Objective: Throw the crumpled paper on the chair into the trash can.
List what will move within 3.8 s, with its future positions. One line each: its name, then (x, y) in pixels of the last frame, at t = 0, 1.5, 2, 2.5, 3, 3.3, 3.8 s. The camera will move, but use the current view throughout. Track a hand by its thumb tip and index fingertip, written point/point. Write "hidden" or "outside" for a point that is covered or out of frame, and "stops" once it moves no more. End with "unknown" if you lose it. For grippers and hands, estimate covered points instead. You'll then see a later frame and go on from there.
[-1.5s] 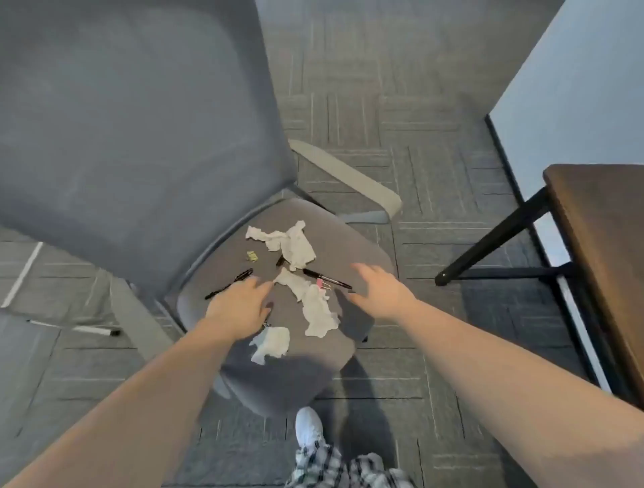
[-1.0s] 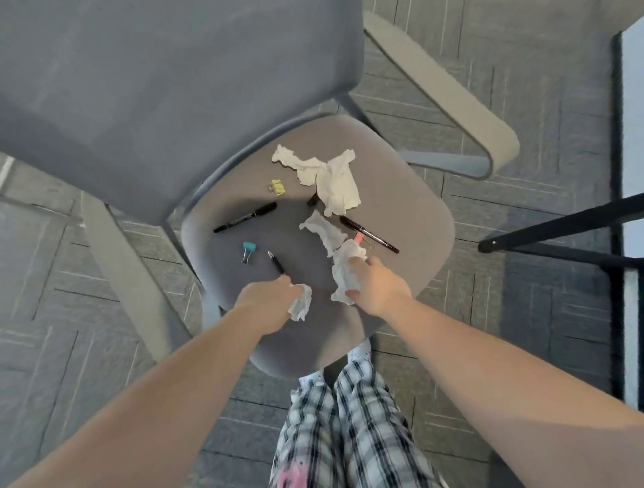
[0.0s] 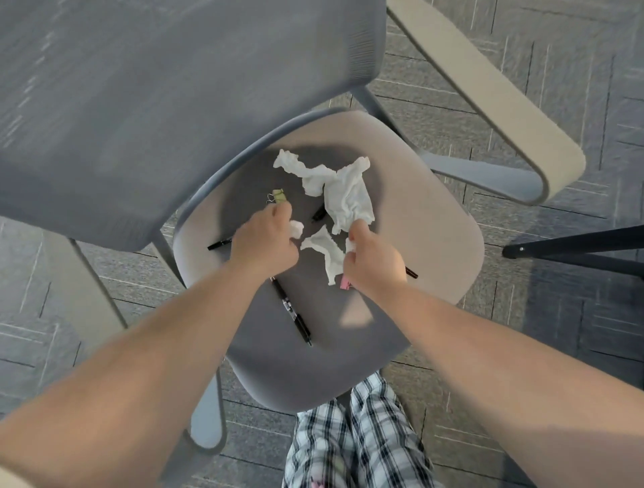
small crumpled white paper: (295, 229) (314, 179) (390, 209) (557, 444) outside outside outside
large crumpled white paper: (346, 193) (354, 184) (437, 249) outside outside outside outside
left hand: (281, 239)/(281, 221) (306, 187)/(297, 177) (374, 215)/(364, 199) (533, 424)/(525, 402) outside outside outside
right hand: (361, 254)/(356, 239) (369, 196)/(371, 180) (459, 250)/(452, 254) outside outside outside outside

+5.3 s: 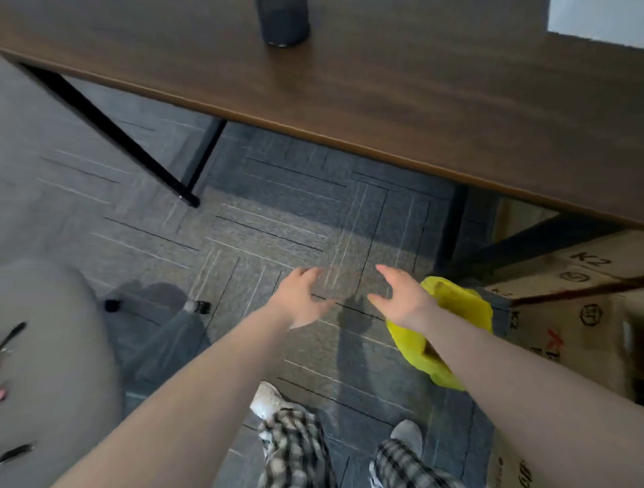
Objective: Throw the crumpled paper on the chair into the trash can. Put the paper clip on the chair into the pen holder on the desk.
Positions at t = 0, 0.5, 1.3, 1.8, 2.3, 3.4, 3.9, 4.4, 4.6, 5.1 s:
left hand: (334, 301)/(321, 266) (57, 342)/(46, 317) outside outside outside outside outside outside outside outside
right hand: (368, 295)/(378, 265) (76, 312)/(82, 273) outside outside outside outside outside outside outside outside

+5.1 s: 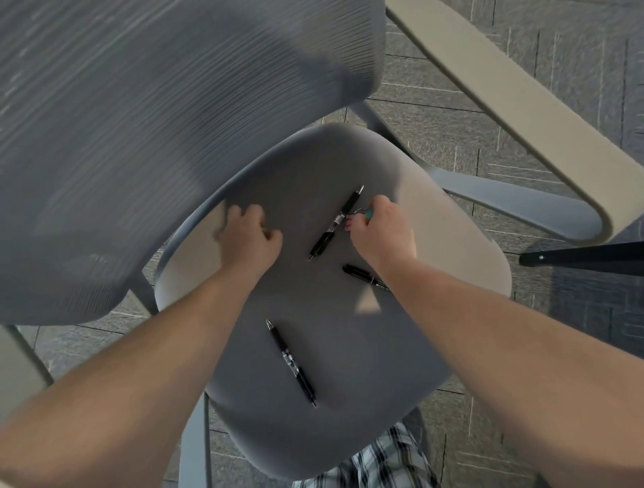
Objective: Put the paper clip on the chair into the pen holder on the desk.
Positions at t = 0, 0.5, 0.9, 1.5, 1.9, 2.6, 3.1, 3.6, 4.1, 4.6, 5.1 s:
teal binder clip: (367, 213) (393, 222) (415, 235) (609, 325) outside hidden hidden hidden hidden hidden hidden
pink binder clip: (350, 221) (357, 224) (369, 226) (528, 286) outside hidden hidden hidden hidden hidden hidden
left hand: (268, 231)/(259, 226) (360, 236)/(354, 221) (371, 232)/(361, 224) (532, 307)/(516, 276) outside unknown
right hand: (364, 212)/(369, 215) (382, 211)/(399, 214) (405, 229)/(419, 231) (607, 330)/(609, 323) outside unknown

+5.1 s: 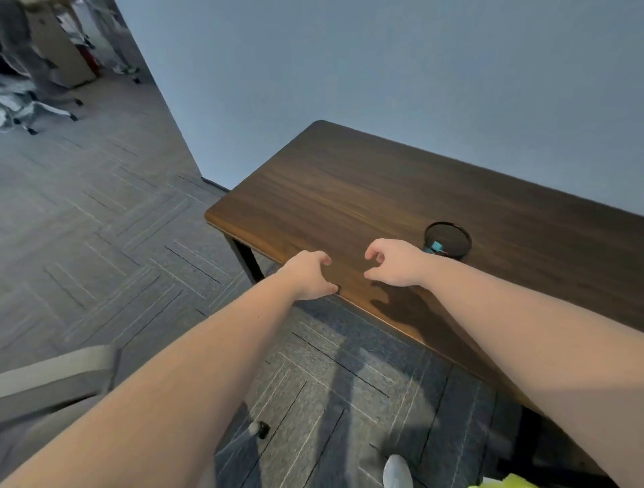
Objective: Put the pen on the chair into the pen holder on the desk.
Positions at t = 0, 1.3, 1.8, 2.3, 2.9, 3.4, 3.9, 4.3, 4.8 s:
black click pen: outside outside outside outside outside outside (29, 423) (204, 286) (384, 194)
black capped pen: hidden outside outside outside outside outside (48, 419) (212, 286) (392, 192)
black capped pen: (143, 466) (143, 466) (127, 477) (104, 473) (111, 468) (85, 458) (139, 355) (281, 261) (426, 198)
black click pen: (53, 479) (53, 479) (53, 479) (55, 487) outside (59, 479) (115, 370) (265, 265) (419, 194)
left hand: (338, 286)/(328, 261) outside outside outside outside outside (38, 443)/(46, 432) (212, 297)/(214, 293) (392, 202)/(399, 198)
right hand: (364, 272)/(364, 256) outside/(87, 487) outside outside outside (61, 472)/(54, 474) (123, 379)/(114, 381) (271, 284)/(269, 283) (421, 214)/(417, 206)

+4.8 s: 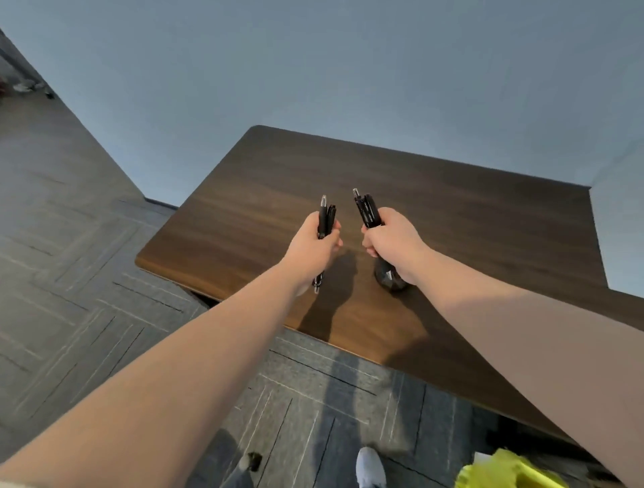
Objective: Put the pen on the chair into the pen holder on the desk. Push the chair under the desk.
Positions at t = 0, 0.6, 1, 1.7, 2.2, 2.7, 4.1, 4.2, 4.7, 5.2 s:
black click pen: (322, 226) (392, 196) (392, 210) (394, 231) (385, 249) (385, 249) hidden hidden hidden hidden
black capped pen: (330, 223) (403, 192) (402, 205) hidden hidden hidden hidden hidden hidden hidden
black capped pen: (373, 212) (427, 198) (420, 208) (406, 226) (418, 237) (418, 237) hidden hidden hidden hidden
black click pen: (363, 212) (419, 197) (412, 205) (402, 228) (392, 239) (392, 239) hidden hidden hidden hidden
left hand: (334, 230)/(340, 225) (410, 198)/(410, 196) (408, 213)/(411, 210) (398, 231)/(396, 205) (381, 249)/(366, 212) (326, 435)/(306, 363) unknown
right hand: (368, 237)/(362, 230) (410, 222)/(410, 212) (407, 223)/(406, 211) (407, 232)/(409, 211) (409, 236)/(413, 203) (374, 425)/(381, 350) unknown

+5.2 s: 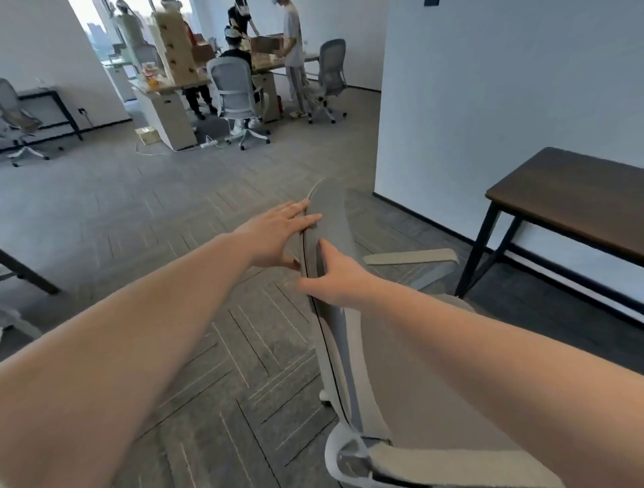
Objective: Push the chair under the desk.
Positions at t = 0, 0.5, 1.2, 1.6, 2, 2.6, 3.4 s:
gray office chair: (362, 352) (368, 338) (464, 330) (548, 315) (606, 304) (622, 272) outside
left hand: (299, 265)/(318, 210) (312, 244)/(328, 220) (451, 260)/(455, 226) (549, 247)/(508, 228) (605, 243)/(571, 219) outside/(637, 207) outside
right hand: (292, 279)/(318, 236) (309, 268)/(320, 249) (482, 292)/(464, 256) (626, 307)/outside outside outside outside

